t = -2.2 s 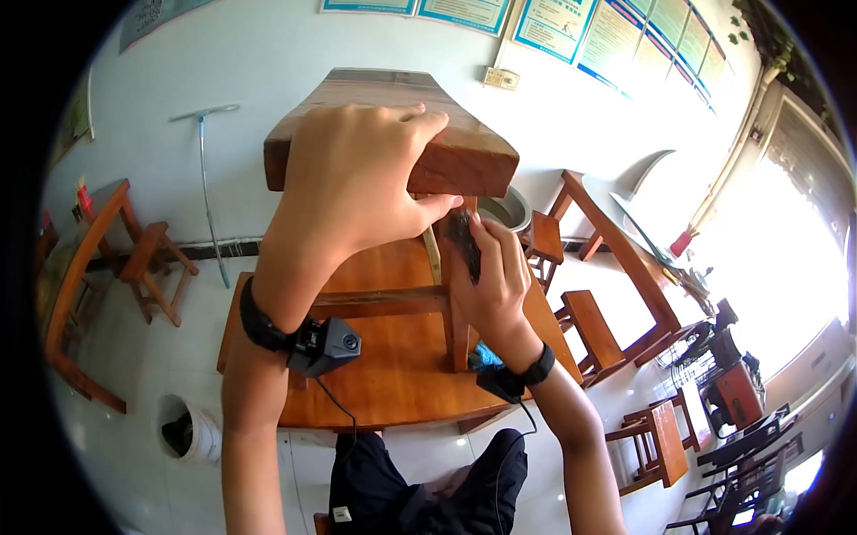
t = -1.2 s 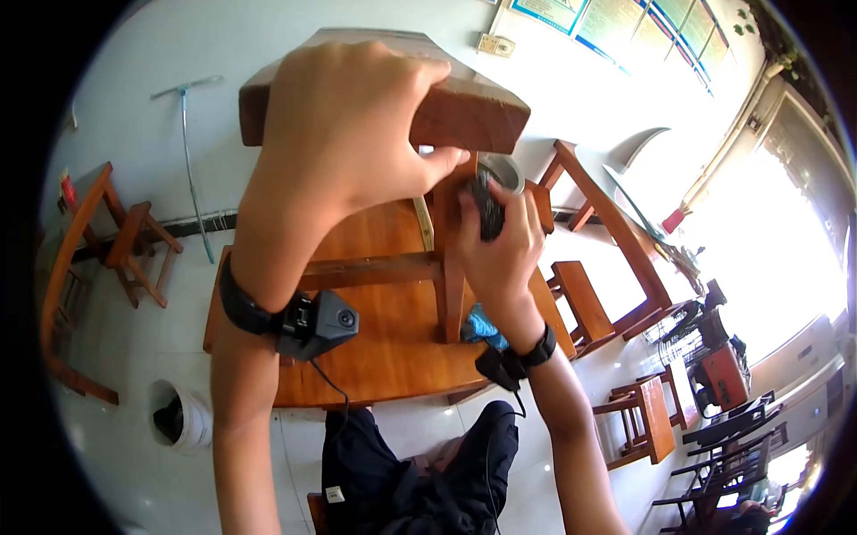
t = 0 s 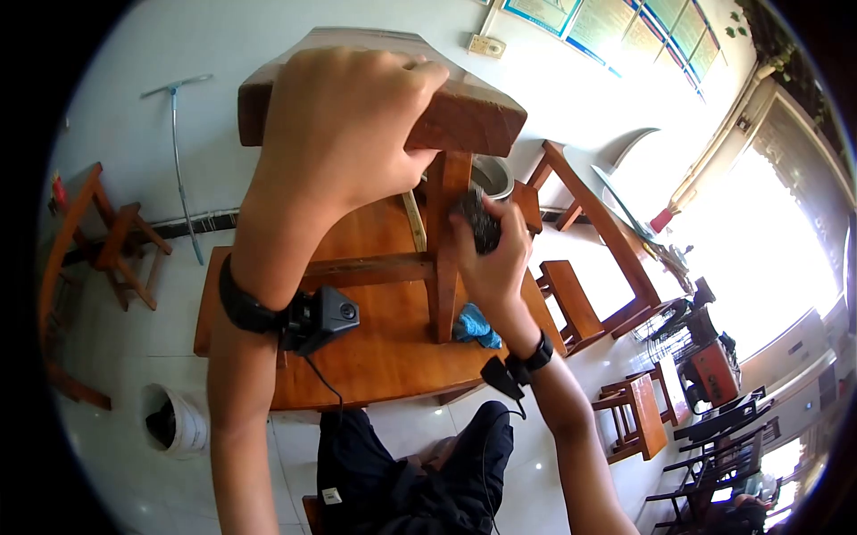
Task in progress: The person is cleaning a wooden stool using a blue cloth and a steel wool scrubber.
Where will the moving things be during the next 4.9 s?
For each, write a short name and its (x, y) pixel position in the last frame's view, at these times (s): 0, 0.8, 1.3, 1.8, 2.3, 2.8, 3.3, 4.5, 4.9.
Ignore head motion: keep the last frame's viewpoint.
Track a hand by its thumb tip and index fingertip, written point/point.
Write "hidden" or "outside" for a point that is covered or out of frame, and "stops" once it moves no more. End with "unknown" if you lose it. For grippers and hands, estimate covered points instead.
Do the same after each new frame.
steel wool scrubber: (479, 222) (493, 175) (486, 189) (477, 191) (482, 207) (483, 220) (482, 212) (488, 300) (497, 299)
left hand: (405, 130)/(432, 71) (408, 130)/(427, 76) (405, 132)/(431, 73) (425, 127)/(435, 74) (424, 129)/(438, 76) (424, 134)/(440, 70) (421, 133)/(436, 70) (422, 125)/(445, 72) (409, 114)/(452, 66)
right hand: (458, 203)/(481, 189) (460, 165)/(486, 161) (458, 167)/(486, 169) (455, 174)/(482, 175) (456, 192)/(482, 191) (461, 189)/(485, 194) (466, 208)/(478, 188) (490, 313)/(503, 288) (526, 306)/(525, 345)

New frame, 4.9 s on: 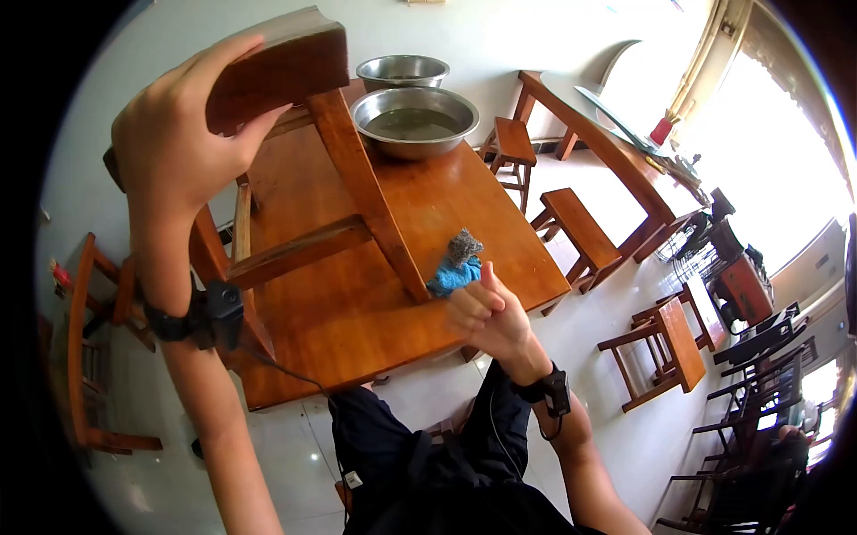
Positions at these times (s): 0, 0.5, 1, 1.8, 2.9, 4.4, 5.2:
steel wool scrubber: (462, 247) (462, 247) (462, 247) (454, 249) (475, 257) (359, 178) (357, 144)
left hand: (259, 95)/(269, 33) (264, 90)/(267, 36) (260, 94)/(271, 32) (265, 94)/(273, 32) (266, 98)/(256, 41) (269, 100)/(247, 51) (269, 99)/(246, 53)
right hand: (491, 252)/(497, 297) (484, 319)/(498, 377) (490, 231)/(486, 235) (458, 241)/(460, 233) (469, 263)/(472, 249) (362, 182)/(372, 149) (353, 137)/(368, 123)

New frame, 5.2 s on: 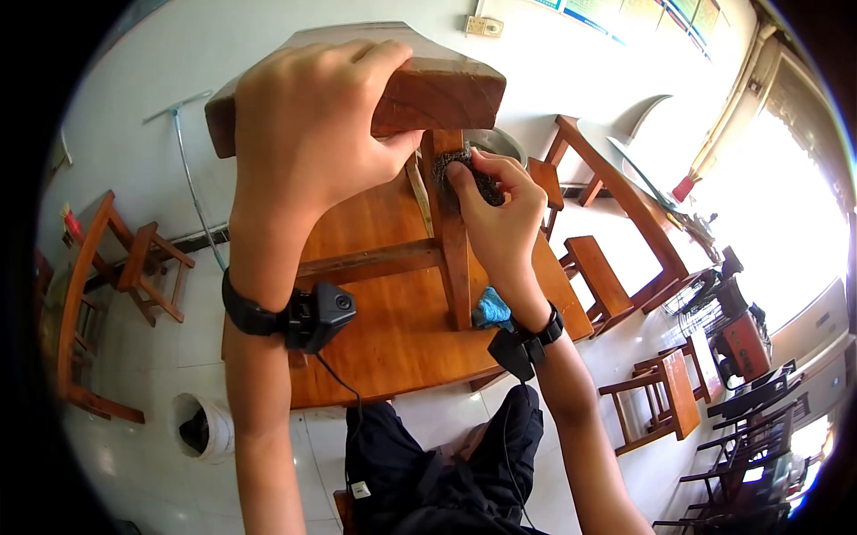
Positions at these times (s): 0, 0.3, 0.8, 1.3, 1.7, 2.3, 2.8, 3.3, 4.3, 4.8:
steel wool scrubber: (466, 177) (467, 210) (467, 177) (483, 155) (469, 163) (473, 147) (472, 169) (470, 244) (467, 247) (462, 237)
left hand: (403, 113)/(400, 61) (408, 112)/(404, 61) (412, 116)/(393, 73) (407, 118)/(392, 68) (406, 118)/(399, 63) (410, 111)/(412, 53) stops
right hand: (457, 168)/(470, 157) (459, 187)/(468, 178) (462, 160)/(473, 155) (457, 138)/(473, 126) (461, 145)/(471, 141) (459, 122)/(469, 128) (479, 149)/(485, 141) (458, 225)/(472, 215) (458, 243)/(472, 232) (451, 232)/(473, 225)

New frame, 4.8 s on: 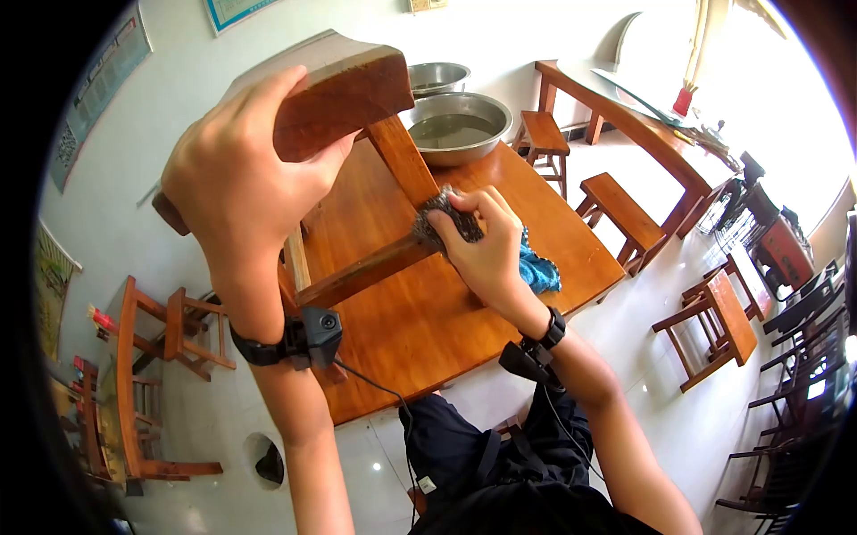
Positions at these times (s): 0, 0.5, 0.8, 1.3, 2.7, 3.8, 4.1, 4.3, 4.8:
steel wool scrubber: (446, 221) (460, 248) (476, 274) (470, 267) (458, 236) (455, 234) (475, 267) (459, 235) (463, 257)
left hand: (326, 117)/(303, 69) (274, 154)/(274, 78) (324, 138)/(290, 79) (376, 213)/(370, 203) (391, 270)/(381, 256) (394, 270)/(381, 258) (393, 274)/(378, 265) (395, 273)/(382, 263) (394, 268)/(381, 259)
right hand: (433, 219)/(453, 205) (450, 242)/(471, 231) (463, 261)/(480, 254) (460, 250)/(477, 246) (447, 224)/(464, 226) (448, 218)/(465, 220) (465, 244)/(476, 251) (449, 220)/(466, 227) (452, 228)/(471, 236)

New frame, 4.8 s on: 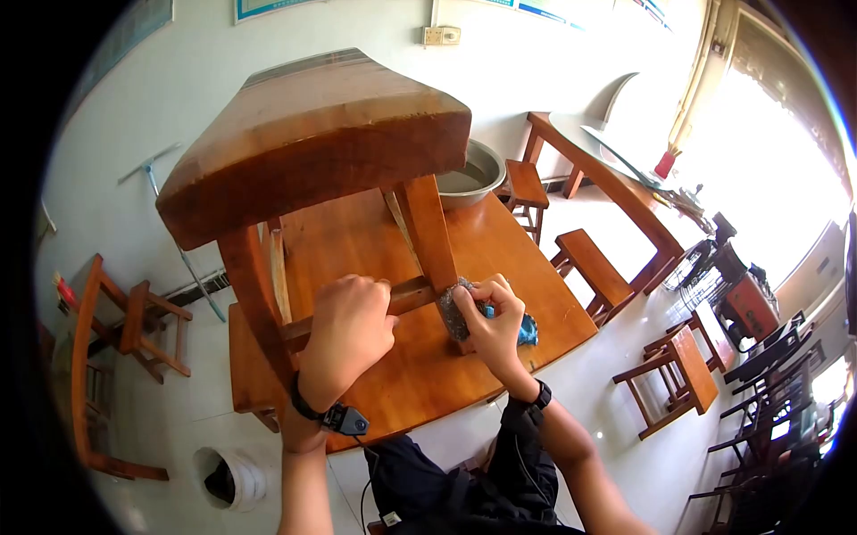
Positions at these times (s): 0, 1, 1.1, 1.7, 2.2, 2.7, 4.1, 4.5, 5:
steel wool scrubber: (459, 309) (473, 326) (474, 339) (482, 328) (435, 306) (441, 305) (429, 296) (432, 279) (444, 275)
right hand: (452, 280)/(468, 289) (460, 312)/(474, 307) (465, 326)/(478, 321) (473, 326)/(488, 313) (437, 309)/(439, 292) (445, 298)/(448, 286) (439, 290)/(435, 284) (447, 286)/(439, 274) (453, 288)/(438, 273)

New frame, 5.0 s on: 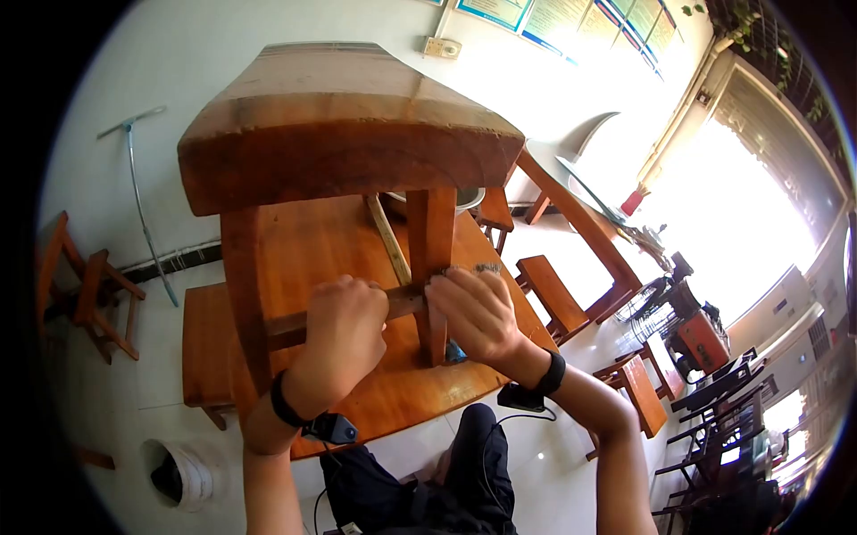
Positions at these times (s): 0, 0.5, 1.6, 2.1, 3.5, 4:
steel wool scrubber: (443, 281) (481, 251) (445, 279) (434, 274) (447, 287) (460, 337)
right hand: (448, 295)/(439, 278) (445, 293)/(439, 283) (440, 296)/(430, 281) (439, 298)/(430, 278) (450, 305)/(447, 293) (458, 357)/(454, 348)

